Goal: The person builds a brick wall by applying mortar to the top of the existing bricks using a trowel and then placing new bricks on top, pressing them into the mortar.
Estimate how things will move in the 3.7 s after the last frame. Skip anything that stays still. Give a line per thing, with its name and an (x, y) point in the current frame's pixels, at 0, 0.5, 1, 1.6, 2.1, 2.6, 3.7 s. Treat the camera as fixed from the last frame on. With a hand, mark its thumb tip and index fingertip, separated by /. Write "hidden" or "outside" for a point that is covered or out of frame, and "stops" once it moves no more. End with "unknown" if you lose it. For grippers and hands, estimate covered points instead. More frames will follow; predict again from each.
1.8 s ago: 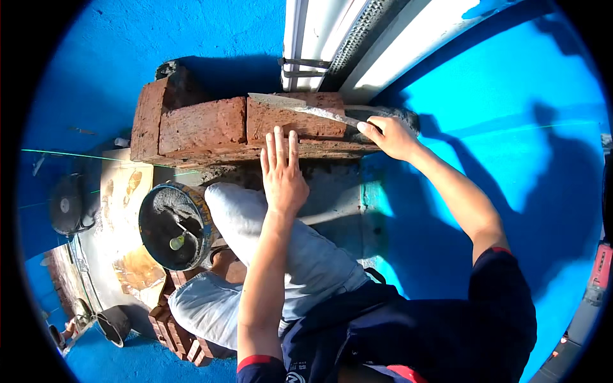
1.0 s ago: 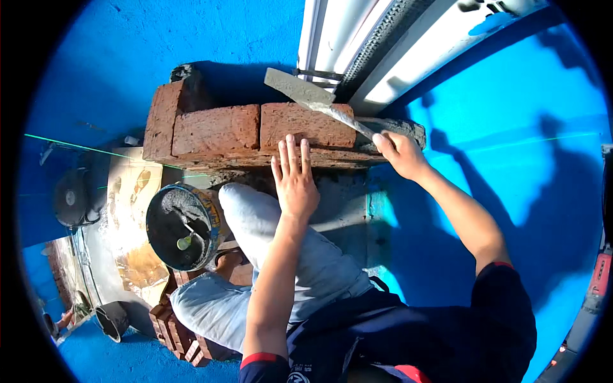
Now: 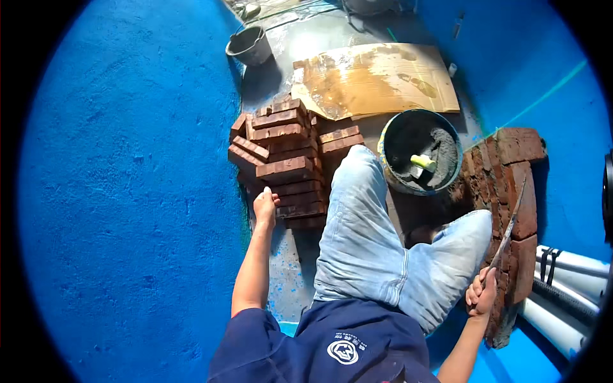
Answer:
flat-bladed metal brick trowel: (507, 235) (496, 217) (479, 212) (487, 221) (507, 303) (448, 342) (442, 349)
full red brick: (280, 133) (280, 125) (284, 120) (299, 105) (431, 186) (524, 352) (509, 327)
left hand: (272, 191)/(274, 195) (288, 125)/(288, 129) (311, 107)/(310, 107) (319, 128)/(342, 116) (448, 143)/(485, 153) (502, 340)/(533, 333) (491, 325)/(510, 334)
right hand: (496, 269)/(483, 278) (475, 255)/(472, 265) (459, 246)/(453, 262) (459, 258)/(448, 265) (468, 329)/(453, 335) (419, 346)/(404, 348) (417, 354)/(402, 353)

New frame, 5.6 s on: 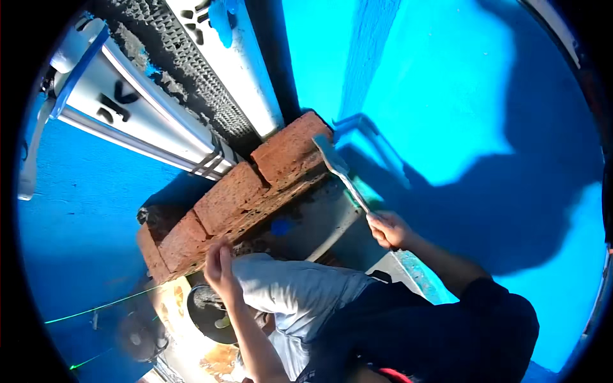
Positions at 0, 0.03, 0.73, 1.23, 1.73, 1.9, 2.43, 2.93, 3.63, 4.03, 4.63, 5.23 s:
flat-bladed metal brick trowel: (345, 178) (349, 185) (360, 178) (358, 158) (333, 148) (330, 144) (304, 176) (298, 163) (292, 192) (270, 214) (355, 187) (296, 195)
left hand: (225, 235)/(224, 228) (229, 254)/(229, 247) (262, 313)/(262, 306) (262, 308)/(260, 300) (273, 278)/(264, 266) (277, 279)/(269, 270) (280, 286)/(273, 276) (280, 291)/(273, 281) (277, 297)/(270, 287) (272, 306)/(278, 305) (271, 327)/(272, 324) (270, 334)/(270, 330)
right hand: (368, 210)/(370, 221) (372, 213)/(375, 227) (386, 198)/(387, 218) (387, 182)/(390, 205) (368, 155)/(374, 174) (368, 153)/(376, 174) (346, 183)/(354, 204) (337, 190)/(346, 213) (328, 202)/(340, 224) (317, 237)/(334, 256) (363, 203)/(368, 222) (330, 217)/(342, 241)

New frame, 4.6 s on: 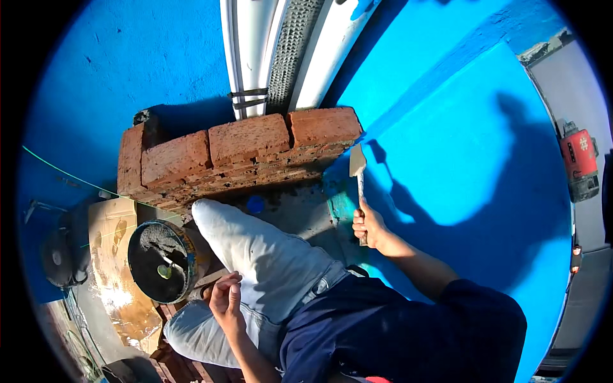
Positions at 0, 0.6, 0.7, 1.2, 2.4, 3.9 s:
flat-bladed metal brick trowel: (360, 182) (333, 151) (363, 133) (266, 132) (172, 242) (160, 355)
red brick piece: hidden hidden (202, 374) (202, 374) (216, 364) (230, 366)
left hand: (235, 285)/(236, 283) (231, 293)/(231, 290) (230, 298)/(235, 298) (230, 370)/(231, 370) (230, 374)/(214, 375) (228, 369)/(235, 374)
right hand: (362, 199)/(360, 217) (351, 184)/(354, 209) (364, 168)/(363, 191) (300, 151)/(315, 169) (191, 252)/(209, 254) (163, 344)/(169, 336)

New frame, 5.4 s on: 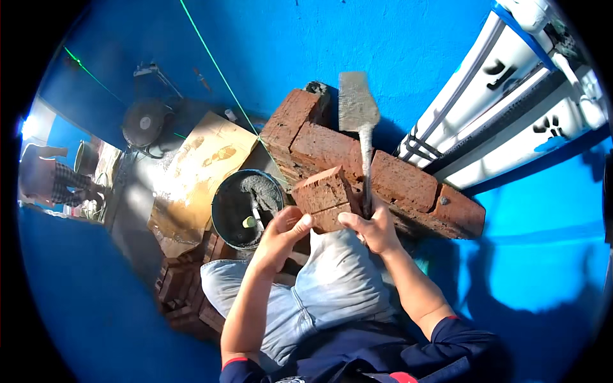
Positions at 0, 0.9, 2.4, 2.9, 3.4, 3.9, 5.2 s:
flat-bladed metal brick trowel: (366, 139) (402, 149) (362, 184) (398, 188) (388, 137) (396, 141) (391, 167)
red brick piece: (327, 199) (335, 114) (315, 77) (328, 144) (351, 120) (354, 118) (304, 104)
left hand: (305, 214)/(306, 206) (343, 128)/(314, 96) (324, 80)/(302, 76) (317, 139)/(328, 131) (346, 132)/(339, 115) (338, 130)/(338, 117) (273, 100)/(292, 90)
right hand: (342, 219)/(346, 199) (366, 203)/(369, 205) (332, 236)/(343, 236) (386, 230)/(384, 240) (408, 190)/(413, 199) (412, 187)/(417, 181) (393, 221)/(395, 234)

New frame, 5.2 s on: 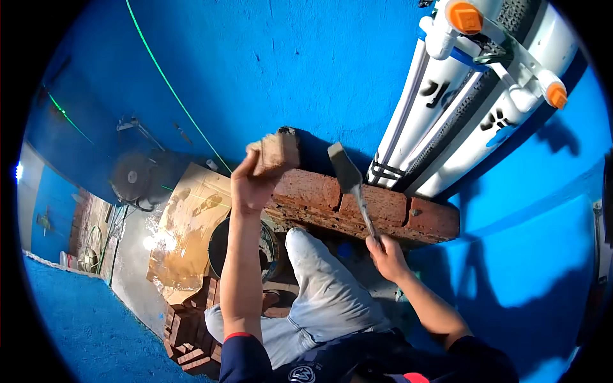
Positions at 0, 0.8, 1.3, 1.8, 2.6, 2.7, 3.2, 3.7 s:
flat-bladed metal brick trowel: (358, 193) (367, 221) (368, 220) (352, 188) (309, 123) (306, 122) (307, 123) (311, 125)
red brick piece: (275, 154) (262, 123) (291, 130) (289, 131) (291, 124) stops
left hand: (249, 155)/(264, 143) (268, 118)/(267, 120) (299, 137)/(274, 123) (307, 136)/(273, 122) (302, 132)/(293, 126) stops
right hand: (369, 238)/(374, 250) (368, 262)/(373, 272) (368, 256)/(370, 264) (362, 229)/(366, 232) (333, 146)/(330, 135) (332, 142)/(328, 132) (331, 142)/(328, 134) (334, 142)/(332, 135)

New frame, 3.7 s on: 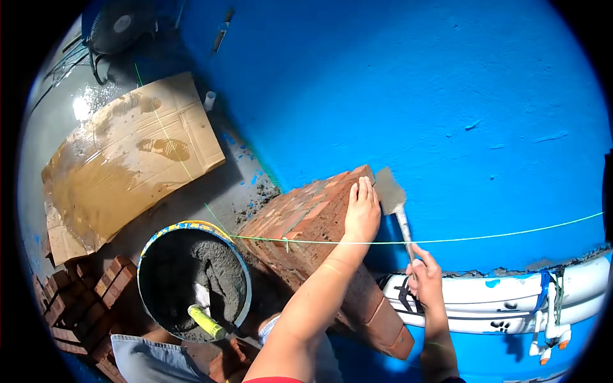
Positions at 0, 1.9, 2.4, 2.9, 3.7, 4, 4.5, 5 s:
flat-bladed metal brick trowel: (400, 215) (395, 217) (396, 215) (410, 223) (395, 230) (300, 373) (151, 352) (133, 318)
trowel with yellow-green handle: (204, 317) (204, 317) (204, 317) (204, 317) (204, 317) (204, 317) (204, 317) (204, 293)
left hand: (373, 204)/(370, 182) (359, 212)/(361, 182) (358, 210)/(359, 183) (361, 227)/(361, 181) outside/(232, 379) outside (152, 343)/(160, 339) (134, 314)/(154, 313)
right hand: (415, 263)/(412, 248) (409, 265)/(406, 247) (407, 264)/(402, 247) (415, 267)/(411, 252) (393, 280)/(388, 262) outside/(310, 379) (260, 369)/(252, 357) (208, 311)/(211, 304)

